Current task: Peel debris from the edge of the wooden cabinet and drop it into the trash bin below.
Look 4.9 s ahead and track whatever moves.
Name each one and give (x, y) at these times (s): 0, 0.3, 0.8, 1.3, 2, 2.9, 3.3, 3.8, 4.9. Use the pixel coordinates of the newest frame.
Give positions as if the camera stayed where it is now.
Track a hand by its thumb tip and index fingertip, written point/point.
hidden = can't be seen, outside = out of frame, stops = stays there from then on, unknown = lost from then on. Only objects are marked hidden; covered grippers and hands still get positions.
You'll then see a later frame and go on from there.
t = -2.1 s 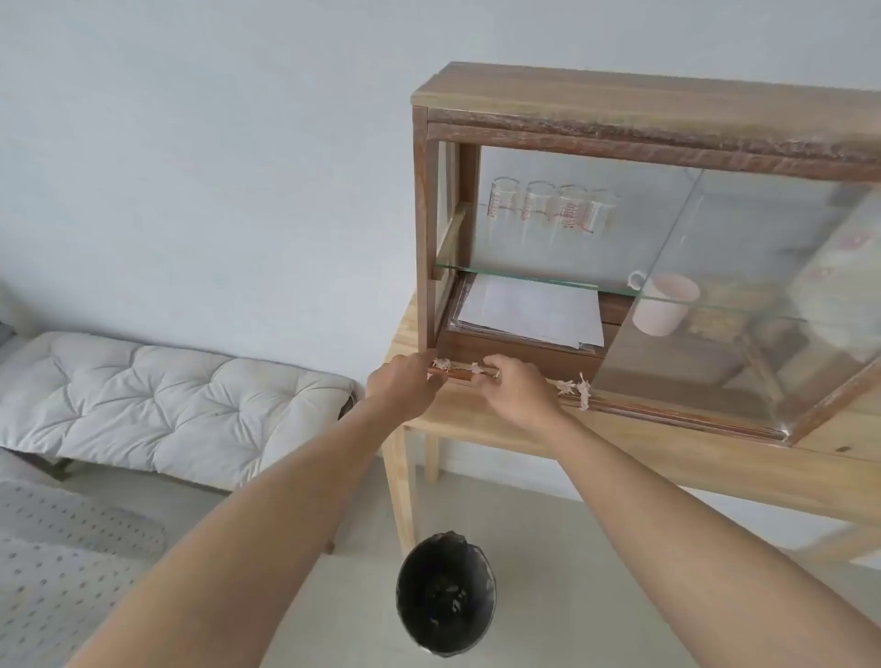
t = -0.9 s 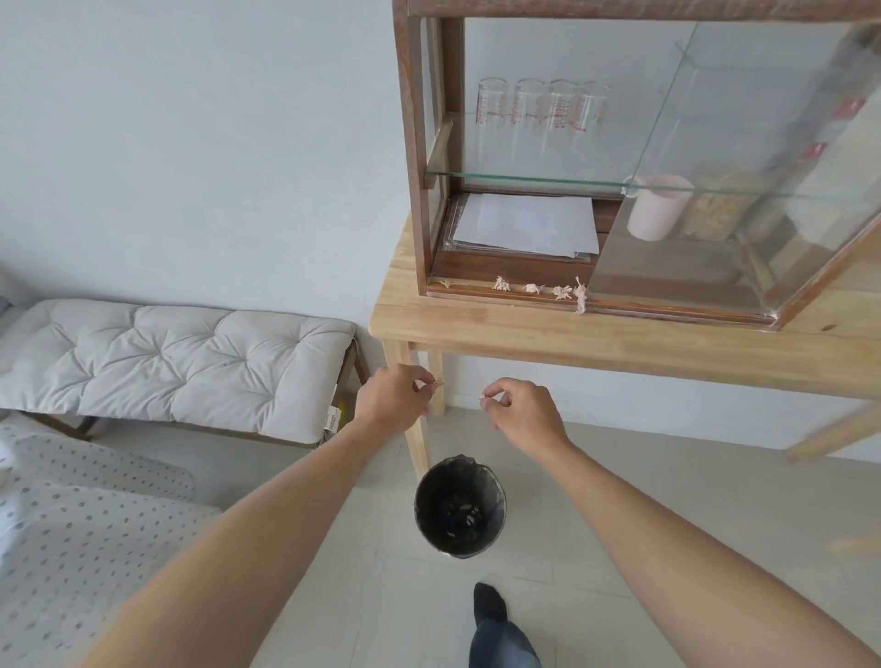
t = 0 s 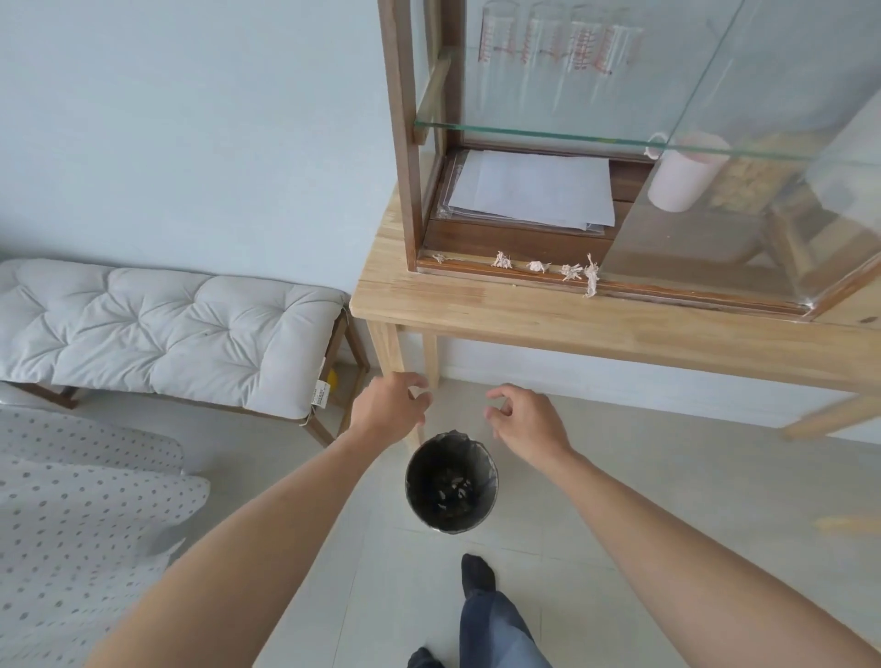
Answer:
thin pale debris sliver: (436, 258) (436, 258) (437, 257) (430, 260) (418, 365) hidden hidden hidden hidden
frayed pale debris tuft: (502, 260) (502, 260) (502, 260) (502, 262) (488, 396) hidden hidden hidden hidden
small pale debris clump: (537, 267) (537, 267) (537, 267) (537, 267) (537, 267) (537, 267) (537, 267) (537, 267) (474, 300)
frayed pale debris clump: (571, 273) (571, 273) (571, 273) (571, 273) (571, 273) (571, 273) (571, 273) (566, 270) (553, 304)
left hand: (427, 390)/(425, 381) (421, 332)/(419, 325) (441, 260)/(439, 241) (432, 256)/(435, 261) (422, 367)/(426, 375) (419, 382)/(428, 385) (444, 318)/(446, 318) (509, 272)/(508, 269) (490, 295)/(485, 299)
right hand: (487, 408)/(485, 397) (500, 358)/(499, 346) (501, 270)/(502, 258) (504, 261)/(500, 262) (483, 392)/(485, 396) (494, 404)/(496, 395) (534, 345)/(535, 336) (572, 283)/(569, 276) (557, 303)/(550, 312)

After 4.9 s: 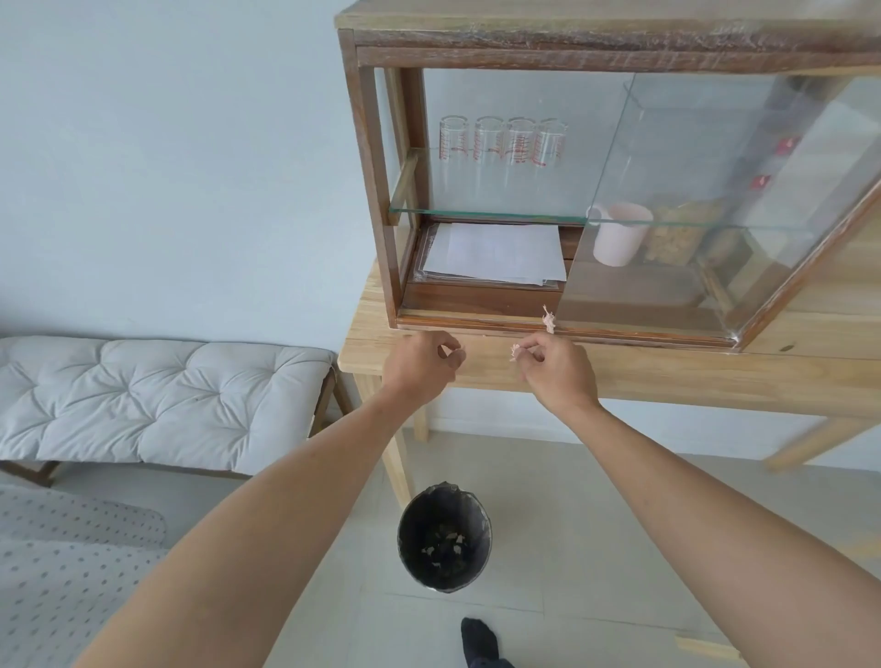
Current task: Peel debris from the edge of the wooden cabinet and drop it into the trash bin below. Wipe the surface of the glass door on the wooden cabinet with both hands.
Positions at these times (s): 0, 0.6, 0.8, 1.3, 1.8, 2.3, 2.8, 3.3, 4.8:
small pale debris clump: (447, 351) (419, 448) (424, 464) hidden hidden hidden hidden hidden hidden
frayed pale debris clump: (516, 351) (466, 451) (458, 476) hidden hidden hidden hidden hidden hidden
long knotted debris strand: (549, 321) (549, 321) (549, 321) (549, 321) (549, 321) (546, 320) (521, 337) (476, 453) hidden
left hand: (460, 346)/(458, 351) (427, 444)/(425, 443) (424, 458)/(420, 449) (412, 422)/(409, 415) (429, 364)/(424, 348) (438, 391)/(425, 335) (438, 396)/(426, 337) (437, 401)/(426, 337) (423, 348)/(385, 284)
right hand: (519, 350)/(515, 358) (468, 448)/(467, 457) (461, 471)/(458, 467) (478, 427)/(474, 420) (525, 354)/(517, 346) (561, 335)/(551, 311) (527, 340)/(523, 338) (476, 451)/(477, 452) (611, 294)/(602, 232)

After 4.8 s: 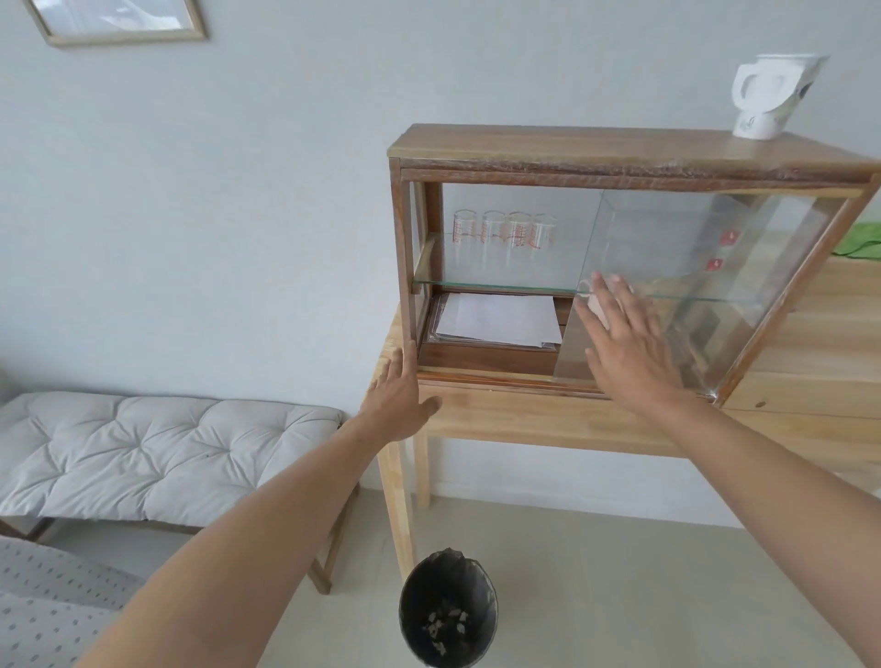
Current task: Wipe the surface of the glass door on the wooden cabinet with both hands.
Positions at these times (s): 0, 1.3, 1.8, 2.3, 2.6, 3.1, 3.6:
sliding glass cabinet door: (668, 296) (544, 283) (537, 281) (529, 281) (526, 285) (521, 285) (511, 285)
left hand: (440, 396)/(408, 340) (434, 363)/(399, 308) (433, 363)/(400, 309) (429, 362)/(399, 311) (428, 363)/(400, 311) (427, 365)/(399, 311) (444, 362)/(435, 303)
right hand: (600, 351)/(589, 300) (477, 318)/(457, 246) (453, 313)/(437, 242) (451, 312)/(434, 245) (506, 326)/(479, 267) (490, 330)/(463, 269) (514, 336)/(514, 324)

